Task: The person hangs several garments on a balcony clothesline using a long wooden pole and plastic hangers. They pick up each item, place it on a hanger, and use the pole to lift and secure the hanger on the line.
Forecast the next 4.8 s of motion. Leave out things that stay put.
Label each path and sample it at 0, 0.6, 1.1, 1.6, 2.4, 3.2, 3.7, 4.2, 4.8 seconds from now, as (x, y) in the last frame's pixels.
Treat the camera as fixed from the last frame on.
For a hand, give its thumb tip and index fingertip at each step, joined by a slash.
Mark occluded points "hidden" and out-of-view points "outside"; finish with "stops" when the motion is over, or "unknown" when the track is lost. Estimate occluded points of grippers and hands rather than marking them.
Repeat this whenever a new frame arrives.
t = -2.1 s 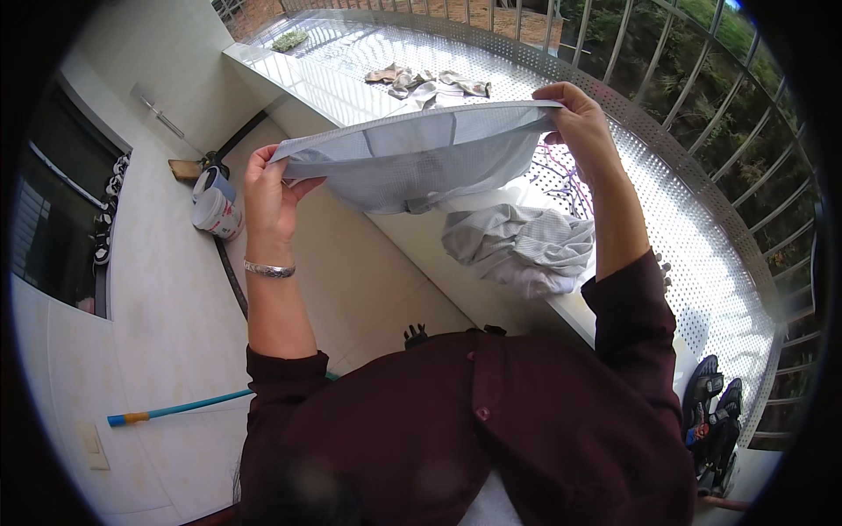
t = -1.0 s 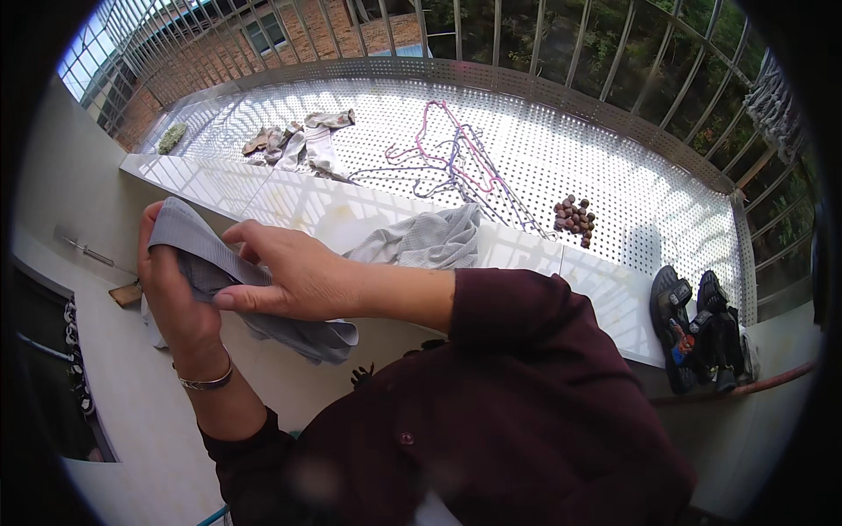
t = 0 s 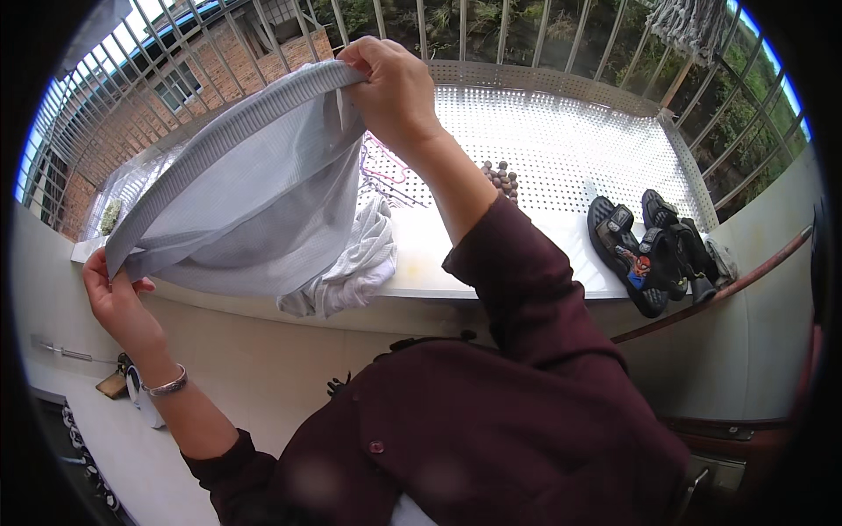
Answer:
blue-grey boxer briefs: (250, 197) (283, 159) (301, 156) (319, 221) (393, 142) (487, 83) (450, 103) (458, 118) (455, 145)
left hand: (119, 259)/(113, 244) (152, 188)/(152, 172) (171, 164)/(177, 155) (210, 146)/(209, 140) (269, 97)/(270, 84) (362, 43)/(387, 44) (335, 58)/(340, 51) (353, 54)/(354, 49) (347, 69)/(353, 66)
right hand: (341, 77)/(346, 64) (406, 43)/(391, 55) (434, 79)/(405, 73) (402, 159)/(415, 141) (539, 29)/(534, 21) (595, 62)/(579, 55) (557, 73)/(563, 81) (569, 71)/(555, 70) (574, 116)/(584, 123)

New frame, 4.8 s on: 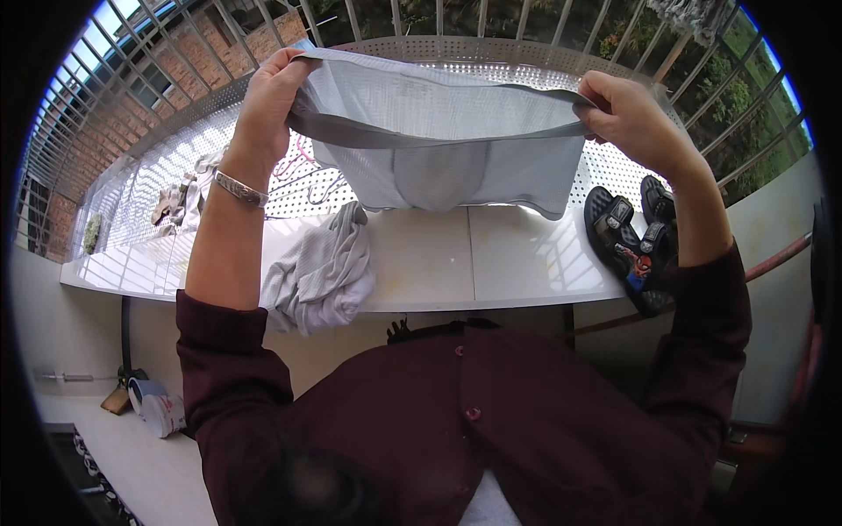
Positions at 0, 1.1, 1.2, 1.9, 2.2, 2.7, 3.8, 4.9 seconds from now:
blue-grey boxer briefs: (441, 138) (530, 61) (526, 61) (542, 80) (555, 121) (566, 87) (223, 257) (223, 257)
left hand: (310, 58)/(317, 53) (419, 13)/(422, 9) (422, 13)/(425, 10) (474, 38)/(472, 34) (501, 95)/(499, 87) (509, 42)/(507, 36) (232, 343)/(206, 330) (227, 299)/(255, 264)
right hand: (577, 103)/(588, 110) (629, 46)/(620, 39) (630, 47)/(621, 42) (633, 77)/(626, 69) (627, 118)/(623, 115) (639, 81)/(640, 78) (343, 273)/(328, 253) (378, 118)/(381, 108)

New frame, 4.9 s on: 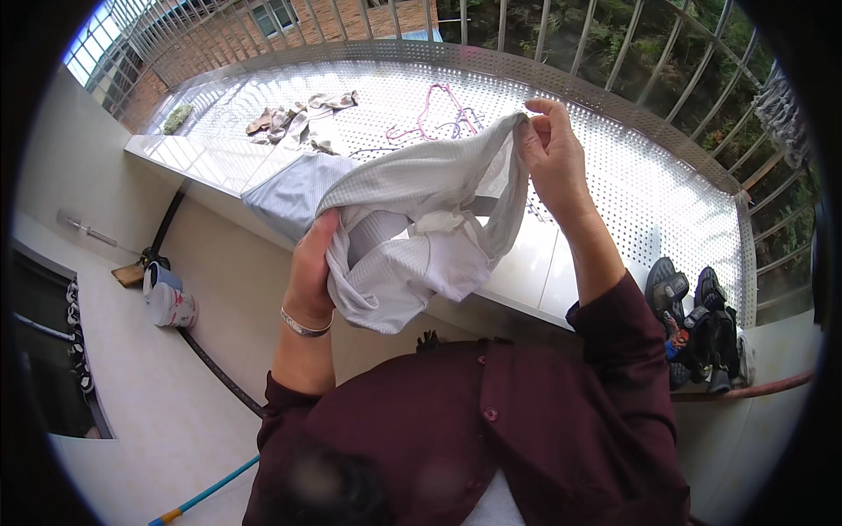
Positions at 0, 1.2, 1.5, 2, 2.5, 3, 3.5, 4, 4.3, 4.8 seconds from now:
light grey striped underwear: (421, 230) (378, 223) (381, 211) (292, 229) (392, 239) (418, 207) (422, 216) (420, 219) (421, 219) (431, 219)
pink clothes hanger: (441, 112) (441, 112) (441, 112) (441, 112) (441, 112) (443, 121) (451, 113) (448, 52) (449, 40) (479, 99)
left hand: (329, 210)/(365, 193) (264, 252)/(231, 179) (231, 230)/(208, 179) (231, 255)/(207, 173) (333, 217)/(321, 217) (381, 198)/(382, 195) (386, 214)/(388, 204) (391, 221)/(392, 209) (393, 222)/(394, 208) (414, 214)/(417, 203)
right hand: (520, 121)/(524, 115) (508, 107)/(499, 101) (529, 114)/(521, 99) (333, 306)/(332, 245) (399, 180)/(399, 176) (462, 178)/(472, 160) (466, 166)/(481, 143) (472, 137)/(494, 103) (460, 127)/(486, 96) (480, 151)/(500, 140)

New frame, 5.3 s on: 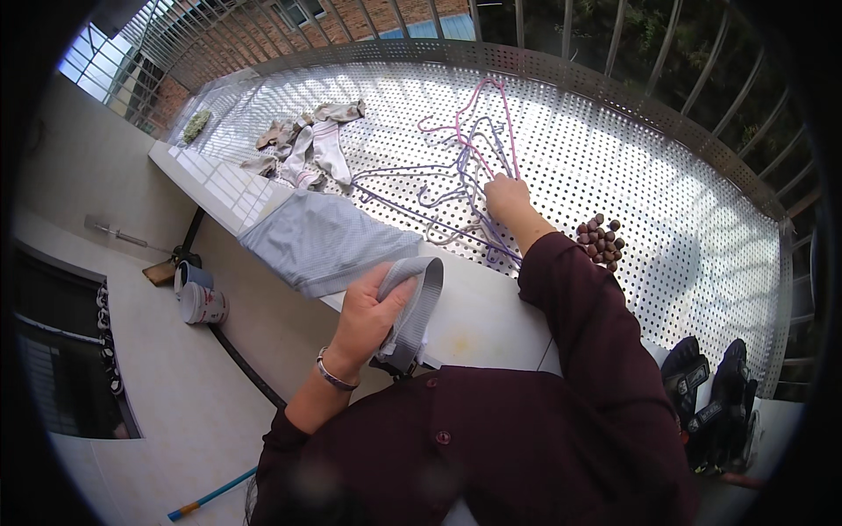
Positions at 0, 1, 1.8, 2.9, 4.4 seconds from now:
light grey striped underwear: (408, 313) (329, 377) (220, 459) (241, 454) (258, 474)
purple clothes hanger: (434, 200) (325, 86) (199, 451) (239, 421) (244, 428)
left hand: (412, 282)/(423, 268) (273, 347)/(280, 329) (180, 438)/(185, 430) (211, 443)/(211, 440) (227, 453)/(221, 447)
right hand: (494, 202)/(493, 196) (466, 87)/(447, 72) (198, 434)/(213, 434) (228, 410)/(238, 409) (241, 402)/(253, 403)

